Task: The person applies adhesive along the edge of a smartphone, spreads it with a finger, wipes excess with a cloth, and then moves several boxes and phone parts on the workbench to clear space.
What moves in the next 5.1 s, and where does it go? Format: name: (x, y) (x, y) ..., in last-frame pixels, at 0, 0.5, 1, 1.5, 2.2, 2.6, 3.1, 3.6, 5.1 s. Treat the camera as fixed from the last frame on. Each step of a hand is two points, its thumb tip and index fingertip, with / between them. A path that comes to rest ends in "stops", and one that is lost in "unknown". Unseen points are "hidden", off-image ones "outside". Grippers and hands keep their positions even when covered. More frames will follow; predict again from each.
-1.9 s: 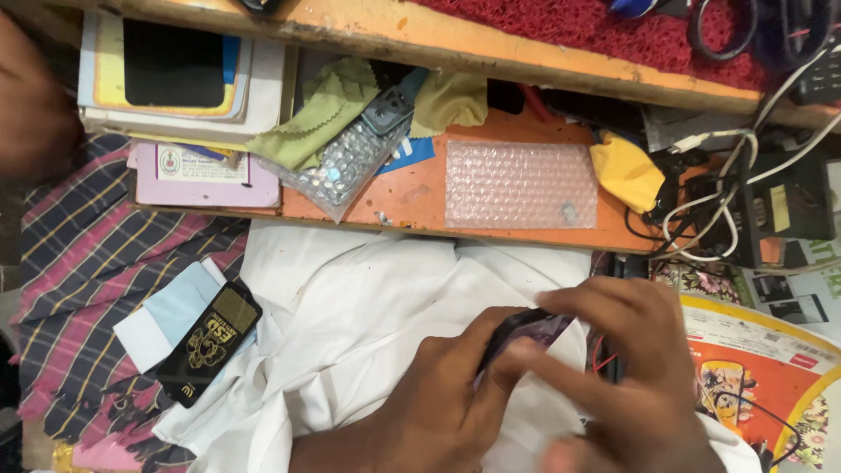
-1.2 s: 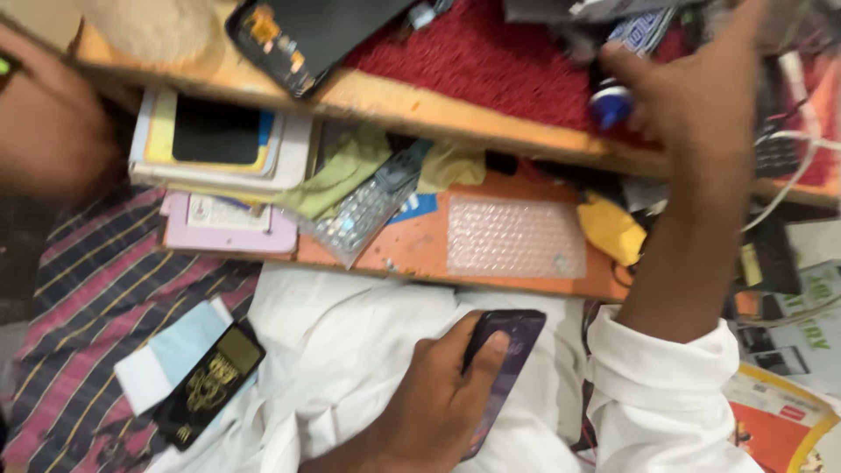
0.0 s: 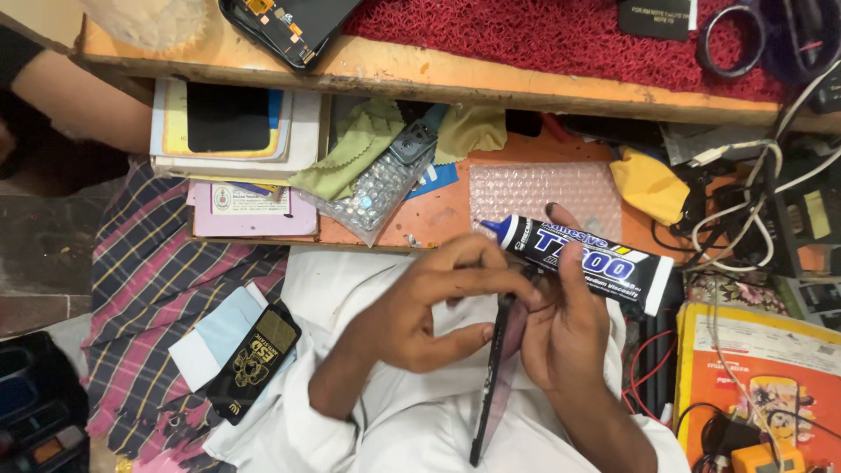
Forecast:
black smartphone: (498, 368) (475, 379) (473, 376) (451, 379) (463, 359) (463, 367) (467, 368) (473, 369) (479, 372)
T7000 adhesive tube with blue nozzle: (585, 259) (680, 336) (622, 350) (595, 355) (611, 331) (594, 334) (591, 338) (592, 343) (613, 393)
left hand: (487, 334)/(525, 288) (456, 348)/(480, 325) (467, 372)/(503, 203) (427, 371)/(499, 197) (453, 359)/(506, 189) (452, 360)/(515, 195) (458, 361)/(522, 201) (462, 359)/(526, 207) (469, 360)/(533, 215)
right hand: (579, 255)/(556, 217) (723, 323)/(627, 322) (688, 344)/(609, 338) (651, 352)/(578, 340) (677, 315)/(597, 315) (662, 320)/(590, 327) (660, 319)/(588, 331) (672, 331)/(592, 335) (586, 367)/(613, 341)

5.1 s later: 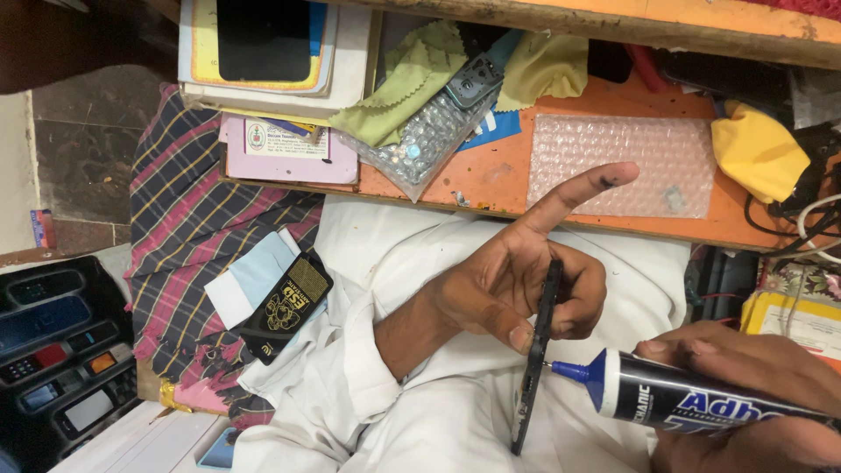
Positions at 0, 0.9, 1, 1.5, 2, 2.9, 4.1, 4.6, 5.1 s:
black smartphone: (535, 357) (533, 351) (533, 351) (533, 350) (533, 351) (535, 352) (533, 343) (526, 329) (520, 337)
T7000 adhesive tube with blue nozzle: (710, 406) (658, 442) (658, 442) (656, 441) (656, 441) (658, 440) outside outside outside
left hand: (530, 346)/(617, 176) (526, 331)/(622, 163) (528, 330)/(619, 163) (526, 329)/(620, 159) (526, 329)/(617, 163) (527, 329)/(620, 165) (521, 313)/(611, 160) (504, 279)/(588, 141) (505, 282)/(557, 146)
right hand: (648, 355)/(693, 333) (692, 390)/(659, 385) (693, 394)/(667, 385) (685, 442)/(674, 402) (668, 449)/(672, 397) (677, 448)/(663, 393) (723, 244)/outside outside/(800, 36) (533, 445)/(543, 364)

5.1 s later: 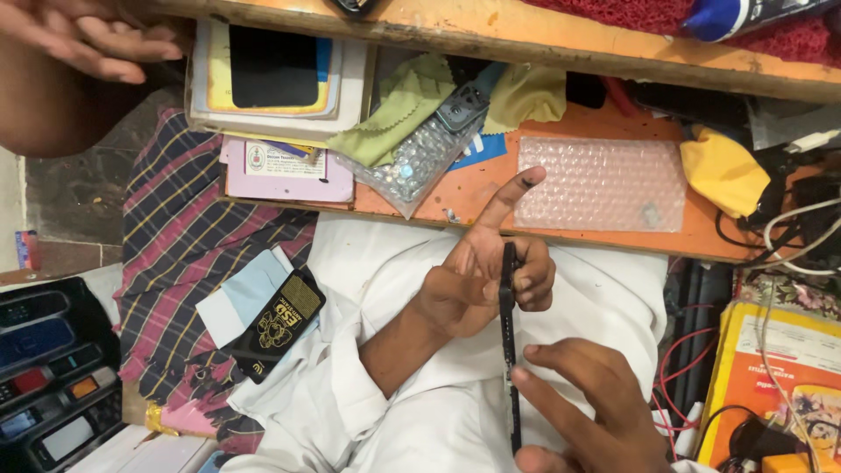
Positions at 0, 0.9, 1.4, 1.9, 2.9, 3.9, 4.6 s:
black smartphone: (510, 348) (522, 354) (526, 356) (528, 356) (531, 356) (536, 361) (543, 368)
left hand: (493, 295)/(540, 171) (512, 301)/(527, 179) (519, 305)/(531, 182) (524, 307)/(532, 187) (529, 316)/(536, 183) (538, 336)/(542, 191) (547, 353)/(552, 198)
right hand: (524, 455)/(532, 375) (518, 420)/(540, 358) (532, 421)/(552, 350) (531, 418)/(555, 346) (541, 432)/(564, 353) (546, 444)/(571, 363) (553, 444)/(584, 375)

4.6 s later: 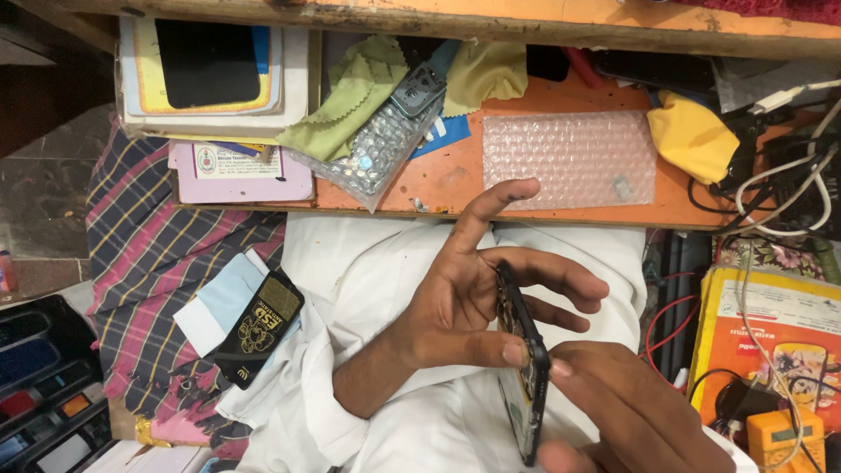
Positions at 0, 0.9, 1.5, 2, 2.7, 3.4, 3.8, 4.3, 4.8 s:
black smartphone: (522, 361) (523, 364) (488, 347) (488, 352) (499, 357) (511, 359) (504, 350) (519, 344) (493, 324)
left hand: (523, 346)/(523, 184) (522, 358)/(526, 168) (425, 207)/(510, 173) (458, 204)/(551, 183) (491, 203)/(577, 183) (495, 205)/(572, 194) (503, 196)/(564, 192) (501, 186)/(556, 185) (455, 161)/(553, 165)
right hand: (537, 438)/(564, 365) (515, 445)/(544, 338) (499, 406)/(538, 293) (467, 427)/(493, 309) (476, 437)/(493, 314) (553, 438)/(525, 336) (505, 410)/(517, 290) (494, 399)/(521, 313) (580, 315)/(586, 255)

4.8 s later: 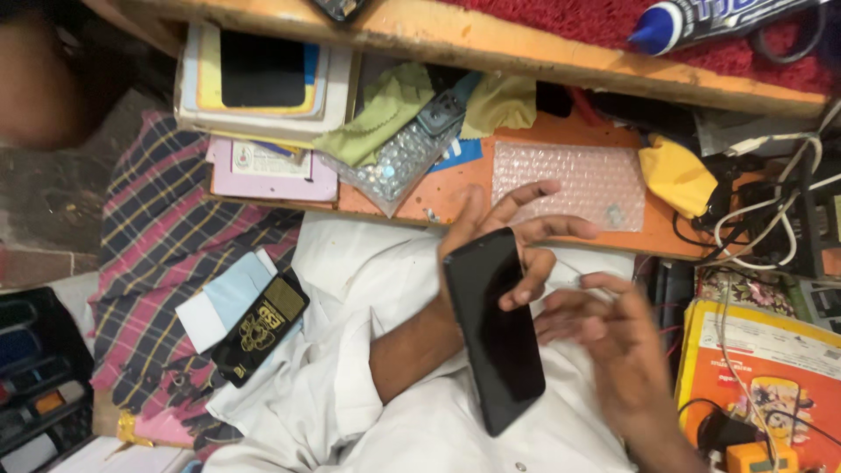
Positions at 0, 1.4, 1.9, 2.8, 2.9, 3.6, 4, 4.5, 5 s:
black smartphone: (495, 331) (656, 241) (516, 301) (514, 304) (514, 306) (538, 306) (541, 305) (515, 301) (474, 322)
left hand: (468, 179)/(556, 189) (662, 262)/(650, 206) (494, 177)/(550, 201) (487, 193)/(527, 217) (490, 195)/(525, 218) (522, 224)/(513, 261) (534, 220)/(526, 259) (479, 210)/(516, 223) (418, 277)/(461, 244)
right hand: (576, 327)/(583, 273) (615, 277)/(577, 237) (600, 307)/(636, 172) (573, 338)/(587, 182) (573, 339)/(590, 184) (583, 330)/(620, 173) (597, 328)/(629, 179) (568, 344)/(639, 198) (491, 376)/(599, 301)

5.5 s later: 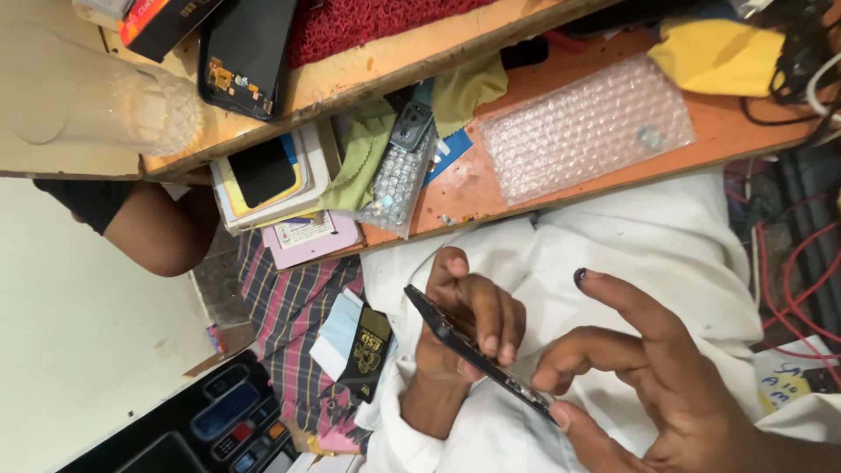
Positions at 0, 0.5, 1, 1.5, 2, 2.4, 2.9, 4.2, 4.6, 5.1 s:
black smartphone: (480, 359) (487, 368) (514, 362) (533, 363) (542, 353) (539, 306) (626, 228) (573, 251) (564, 229) (554, 236)
left hand: (474, 373)/(463, 263) (478, 389)/(468, 314) (516, 378)/(507, 286) (536, 379)/(533, 280) (554, 356)/(549, 252) (570, 293)/(529, 201) (676, 312)/(596, 144) (667, 341)/(510, 155) (667, 300)/(493, 171) (616, 285)/(476, 135)
right hand: (564, 420)/(587, 282) (557, 425)/(545, 289) (567, 415)/(554, 264) (583, 417)/(557, 270) (603, 393)/(587, 234) (607, 359)/(604, 218) (725, 184)/(651, 138) (626, 364)/(663, 203) (602, 336)/(645, 234) outside

